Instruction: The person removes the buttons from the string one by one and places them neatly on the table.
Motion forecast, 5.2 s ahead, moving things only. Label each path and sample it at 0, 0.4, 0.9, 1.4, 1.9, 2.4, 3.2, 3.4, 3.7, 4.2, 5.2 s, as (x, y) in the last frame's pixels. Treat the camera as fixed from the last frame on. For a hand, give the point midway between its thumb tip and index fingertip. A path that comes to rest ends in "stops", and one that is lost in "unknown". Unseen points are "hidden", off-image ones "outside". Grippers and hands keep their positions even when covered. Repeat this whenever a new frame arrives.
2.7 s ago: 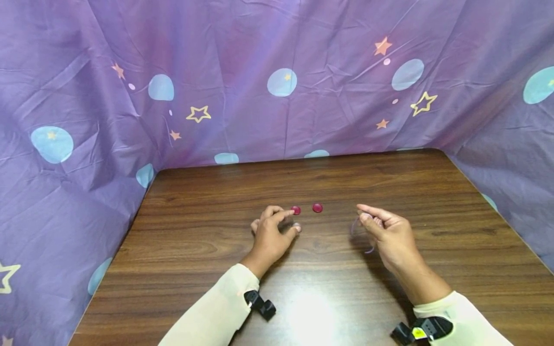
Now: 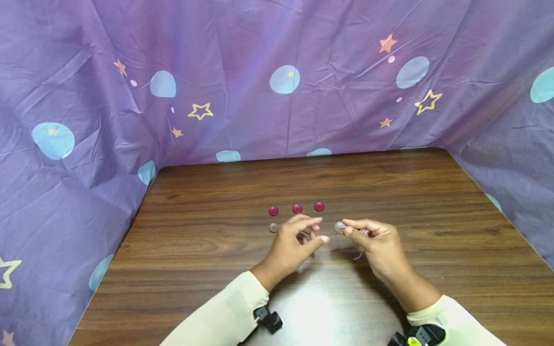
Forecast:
lavender string: (355, 235) (348, 237) (348, 239) (348, 240) (348, 237) (349, 232) (355, 221) (357, 219) (361, 216) (371, 214) (371, 211)
gray button: (340, 227) (334, 232) (331, 235) (330, 237) (328, 235) (325, 232) (323, 231) (322, 231) (322, 231) (319, 227) (316, 224)
right hand: (349, 224) (344, 229) (342, 231) (342, 233) (345, 232) (349, 227) (365, 215) (369, 213) (373, 210) (378, 208) (382, 204)

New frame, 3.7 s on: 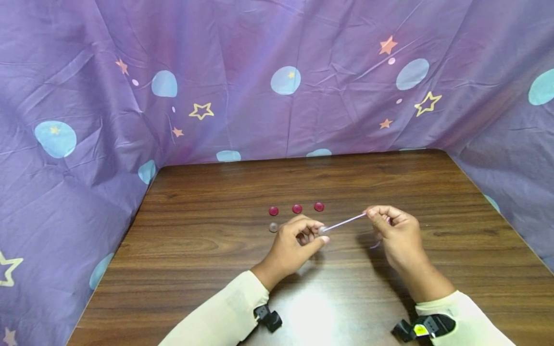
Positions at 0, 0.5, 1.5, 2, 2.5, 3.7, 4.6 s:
lavender string: (361, 216) (371, 214) stops
left hand: (332, 232) (327, 228) (324, 224) (326, 226) (326, 227) (328, 223) (330, 223)
right hand: (373, 210) (378, 208) (382, 204) (380, 205) (378, 207) (385, 208) (384, 205)

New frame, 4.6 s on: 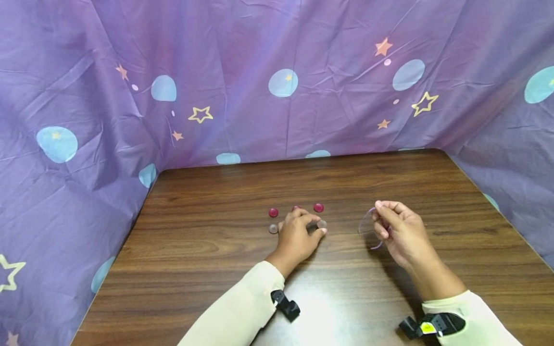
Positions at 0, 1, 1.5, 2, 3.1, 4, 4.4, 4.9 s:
lavender string: (370, 213) (371, 216) (370, 216) (367, 217) (364, 218) (359, 220) (366, 221) (367, 221)
right hand: (382, 205) (383, 204) (381, 205) (377, 206) (372, 209) (368, 209) stops

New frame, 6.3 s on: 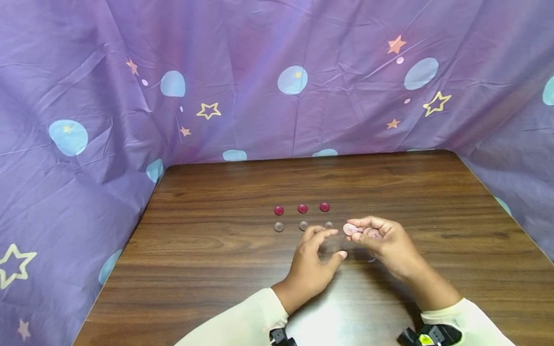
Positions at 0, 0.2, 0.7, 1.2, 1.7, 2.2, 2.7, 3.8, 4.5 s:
lavender string: (360, 233) (357, 234) (348, 244) (336, 253) (326, 260) (325, 262) (325, 261) (331, 241) (336, 235)
light pink button: (350, 229) (347, 231) (337, 242) (324, 253) (314, 260) (313, 261) (311, 261) (299, 248) (295, 246)
light pink button: (372, 234) (369, 236) (361, 245) (349, 254) (339, 261) (339, 263) (341, 261) (355, 246) (363, 241)
left hand: (347, 242) (341, 243) (330, 250) (325, 258) (324, 262) (322, 261) (320, 259) (310, 248) (305, 245)
right hand: (354, 229) (351, 231) (344, 242) (333, 253) (324, 259) (324, 260) (323, 258) (339, 240) (347, 233)

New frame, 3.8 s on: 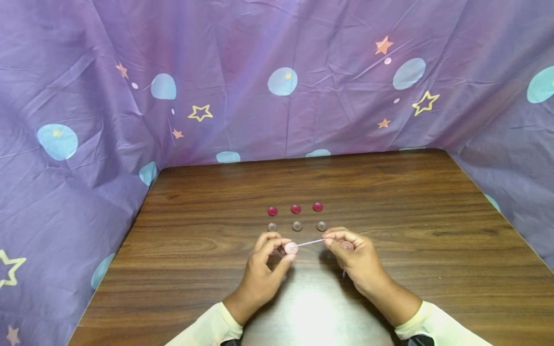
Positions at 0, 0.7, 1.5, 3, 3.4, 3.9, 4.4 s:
lavender string: (322, 240) (327, 235) (343, 228) stops
light pink button: (291, 248) (287, 246) (275, 238) (270, 248) stops
light pink button: (346, 245) (354, 240) (363, 234) (354, 228) (357, 224) stops
left hand: (301, 248) (296, 245) (285, 239) (280, 245) stops
right hand: (330, 239) (339, 232) (347, 224) (345, 221) (353, 217) (352, 218) (356, 216)

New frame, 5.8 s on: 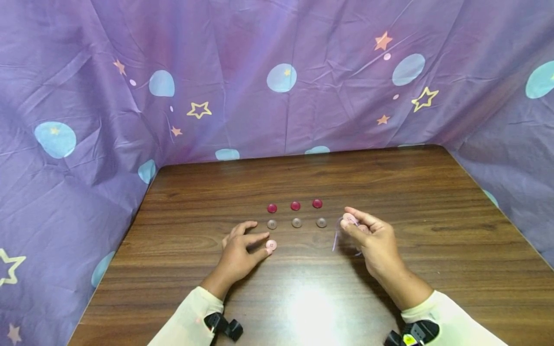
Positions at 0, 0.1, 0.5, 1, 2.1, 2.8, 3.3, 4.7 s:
lavender string: (338, 234) (337, 233) (337, 234) (337, 236) (335, 242) (328, 246) (327, 248) (321, 256)
light pink button: (349, 219) (349, 219) (346, 219) (340, 221) (326, 235) (317, 243) (314, 245) (306, 256)
light pink button: (362, 229) (362, 229) (361, 228) (359, 230) (348, 240) (340, 246) (338, 248) (332, 254)
left hand: (279, 239) (278, 238) (277, 234) (277, 233) (285, 238) (297, 245) (302, 245) (315, 255)
right hand: (350, 215) (349, 215) (349, 220) (344, 218) (332, 234) (325, 240) (321, 243) (316, 254)

